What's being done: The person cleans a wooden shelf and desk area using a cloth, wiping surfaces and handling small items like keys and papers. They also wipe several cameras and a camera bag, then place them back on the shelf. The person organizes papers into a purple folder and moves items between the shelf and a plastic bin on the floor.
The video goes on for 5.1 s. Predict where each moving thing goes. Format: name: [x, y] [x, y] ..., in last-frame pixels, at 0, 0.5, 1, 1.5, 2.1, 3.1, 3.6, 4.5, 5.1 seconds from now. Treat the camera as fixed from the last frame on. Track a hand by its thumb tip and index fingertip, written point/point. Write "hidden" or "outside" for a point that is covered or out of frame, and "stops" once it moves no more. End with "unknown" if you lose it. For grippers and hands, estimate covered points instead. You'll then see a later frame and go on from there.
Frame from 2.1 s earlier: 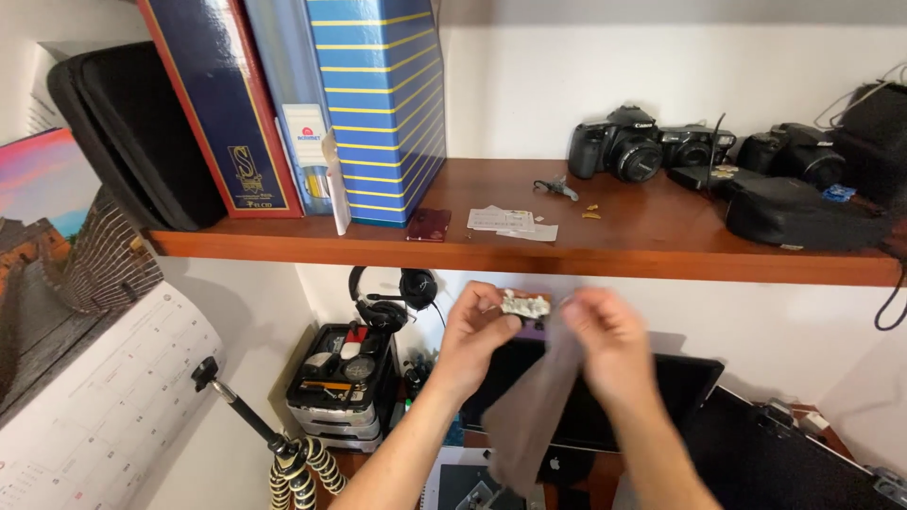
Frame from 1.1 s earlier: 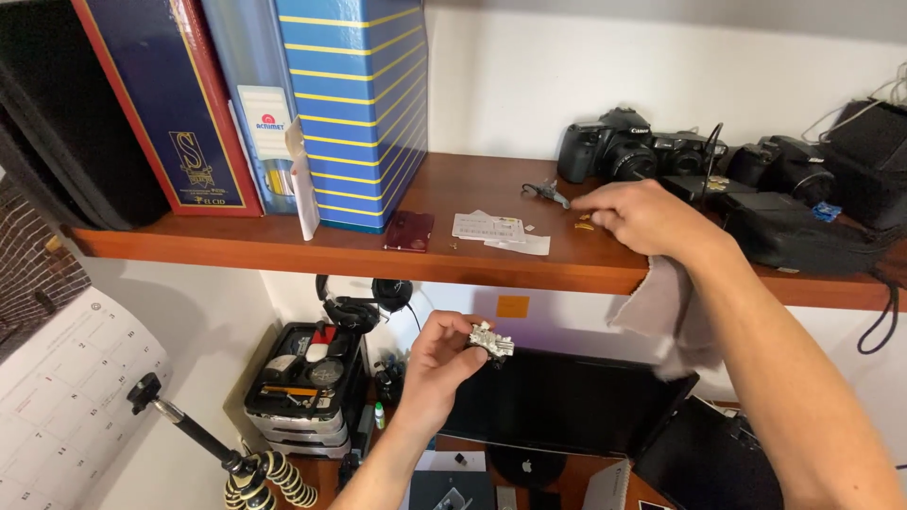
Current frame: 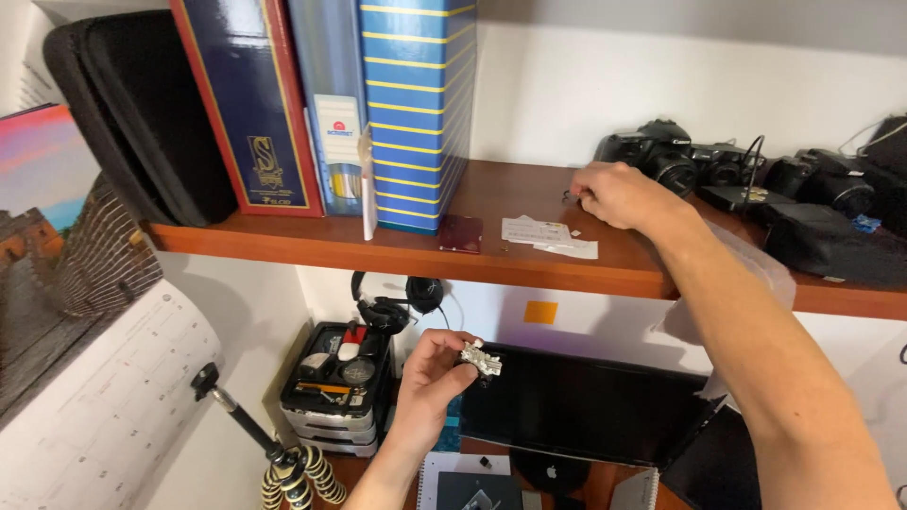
white Lego model: [480, 360] [443, 388] outside outside outside outside hidden hidden hidden
small gray toy piece: [571, 197] [554, 173] outside hidden hidden hidden hidden hidden hidden
left hand: [473, 369]/[461, 354] [438, 399]/[423, 389] outside outside outside outside outside outside [491, 383]/[490, 387]
right hand: [591, 194]/[580, 197] [568, 176]/[561, 167] outside outside outside outside outside outside [558, 203]/[550, 200]

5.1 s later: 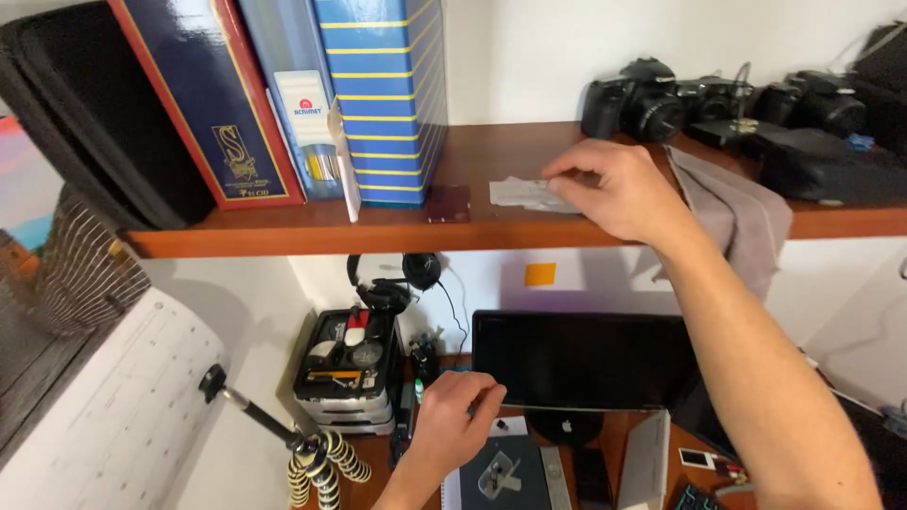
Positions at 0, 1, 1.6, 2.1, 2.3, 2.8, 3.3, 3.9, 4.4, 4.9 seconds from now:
left hand: [500, 388]/[499, 391] [485, 357]/[488, 350] [505, 349]/[510, 338] [499, 361]/[500, 356] [473, 374]/[475, 357] [373, 423]/[380, 395] [362, 412]/[360, 399] [360, 416]/[362, 406] [384, 395]/[385, 392] [378, 414]/[373, 419]
right hand: [553, 182]/[544, 179] [500, 198]/[500, 219] [506, 332]/[499, 334] [498, 349]/[493, 347] [473, 354]/[463, 353] [379, 388]/[380, 391] [372, 354]/[375, 358] [373, 344]/[371, 345] [382, 341]/[372, 338] [400, 364]/[402, 361]

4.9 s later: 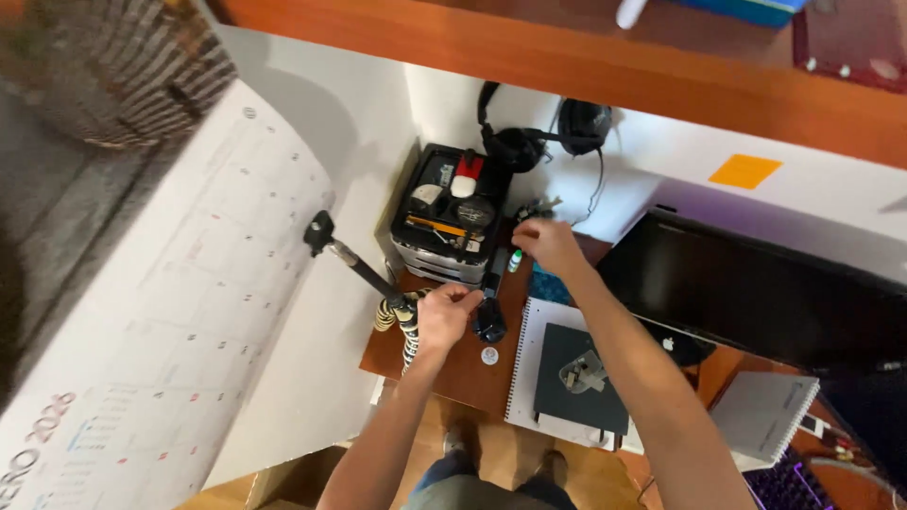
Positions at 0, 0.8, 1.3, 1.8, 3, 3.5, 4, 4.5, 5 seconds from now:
gray cleaning cloth: outside outside outside outside outside outside outside outside [759, 339]
translucent dark red card: [855, 42] [855, 42] [855, 42] [855, 42] [855, 42] [855, 42] [795, 256] outside [799, 355]
left hand: [480, 293]/[473, 295] [471, 310]/[472, 312] [472, 304]/[474, 308] [468, 303]/[470, 306] [685, 296]/[635, 327] [801, 297]/[794, 319] [830, 274]/[837, 228] [895, 341]/outside [778, 349]/[814, 318]
right hand: [512, 239]/[513, 236] [514, 297]/[512, 302] [479, 213]/[472, 213] [476, 206]/[472, 207] [765, 343]/[756, 356] outside outside outside [762, 395]/[792, 331]

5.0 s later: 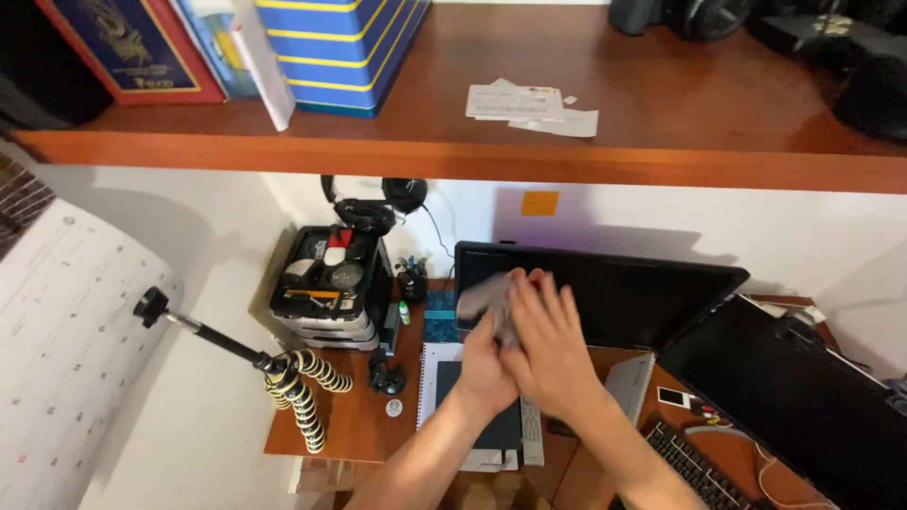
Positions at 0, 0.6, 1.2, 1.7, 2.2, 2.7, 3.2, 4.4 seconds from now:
gray cleaning cloth: [489, 300] [512, 379] [493, 394] [476, 389] [465, 386] [533, 404] [550, 387] [774, 136]
translucent dark red card: [522, 307] [490, 323] [485, 315] [450, 323] [335, 296] [337, 252] [337, 251] hidden
left hand: [498, 303]/[517, 277] [471, 309]/[478, 299] [469, 302]/[486, 298] [451, 350]/[445, 304] [344, 305]/[326, 286] [354, 257]/[326, 249] [342, 263]/[334, 259] [503, 82]/[504, 47]
right hand: [509, 344]/[512, 290] [546, 306]/[548, 285] [473, 350]/[485, 365] [463, 328]/[458, 336] [457, 333]/[452, 349] [543, 373]/[537, 381] [568, 355]/[560, 349] [700, 51]/[673, 37]

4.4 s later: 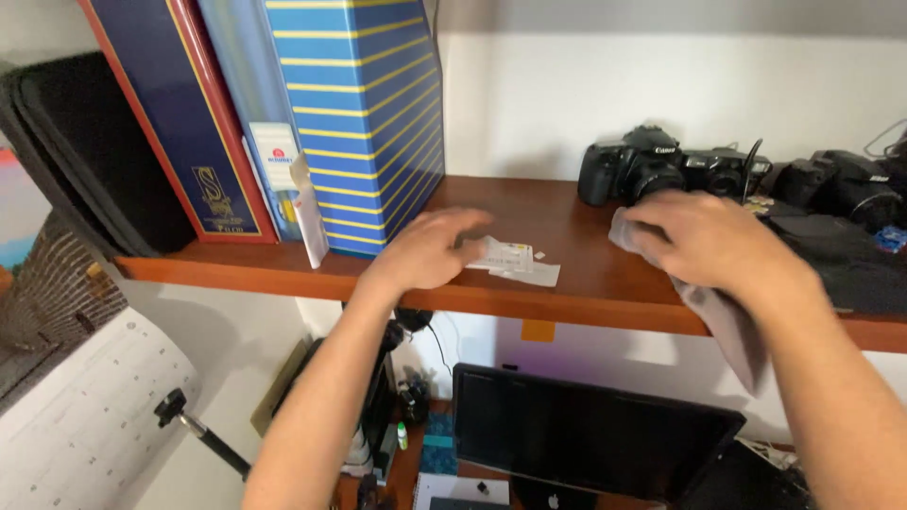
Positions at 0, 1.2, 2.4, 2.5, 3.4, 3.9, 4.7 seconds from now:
gray cleaning cloth: [709, 300] hidden [691, 276] stops
white SIM holder cards: [500, 256] [463, 196] [503, 386] [498, 394] [484, 428] [480, 423] [484, 430]
tiny white SIM chip: [539, 255] [538, 249] [515, 378] [509, 385] [499, 396] hidden hidden
left hand: [485, 243]/[489, 216] [461, 205]/[462, 190] [505, 392]/[514, 376] [501, 397]/[509, 385] [483, 435]/[495, 416] [483, 424]/[497, 415] [474, 429]/[491, 429]
right hand: [636, 233]/[619, 218] [537, 258]/[542, 248] [516, 389]/[511, 377] [510, 397]/[509, 377] [502, 397]/[499, 386] [489, 422]/[485, 420] [488, 422]/[487, 415]

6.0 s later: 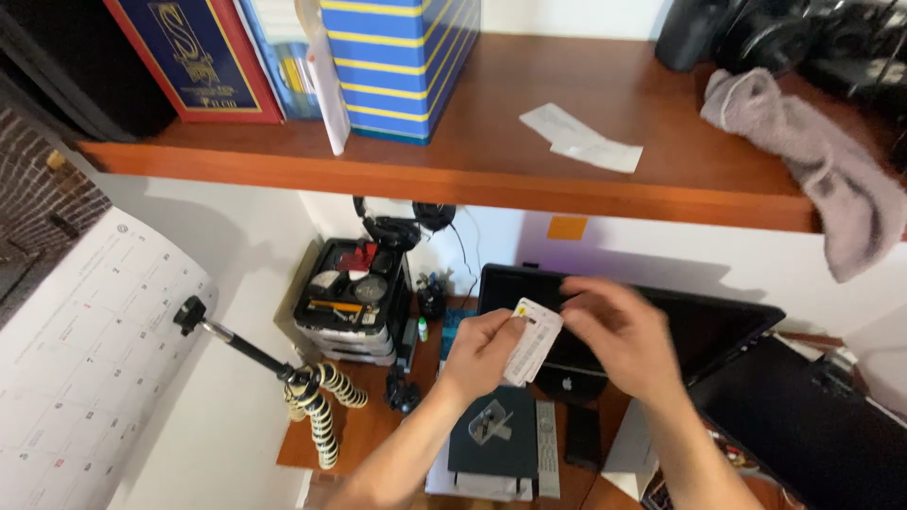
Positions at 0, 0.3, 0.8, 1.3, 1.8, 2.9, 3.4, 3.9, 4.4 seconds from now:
white SIM holder cards: [531, 340] [526, 320] [506, 312] [502, 319] [502, 321] [512, 334] [511, 341] [513, 335] [525, 332]
white paper slip: [598, 153] [598, 153] [595, 174] [614, 168] stops
white paper slip: [553, 123] [553, 123] [558, 135] [590, 128] stops
left hand: [516, 320]/[515, 352] [509, 296]/[490, 331] [491, 291]/[493, 324] [485, 298]/[482, 332] [485, 301]/[480, 335] [480, 300]/[521, 309] [484, 305]/[534, 316] [488, 320]/[512, 305] [499, 319]/[524, 289]
right hand: [565, 315]/[566, 283] [593, 211]/[609, 146] [593, 195]/[582, 167] [600, 194]/[608, 137] [671, 170]/[665, 163] [511, 377]/[516, 300] [510, 387]/[513, 298] [518, 375]/[517, 320] [803, 173]/[854, 118]

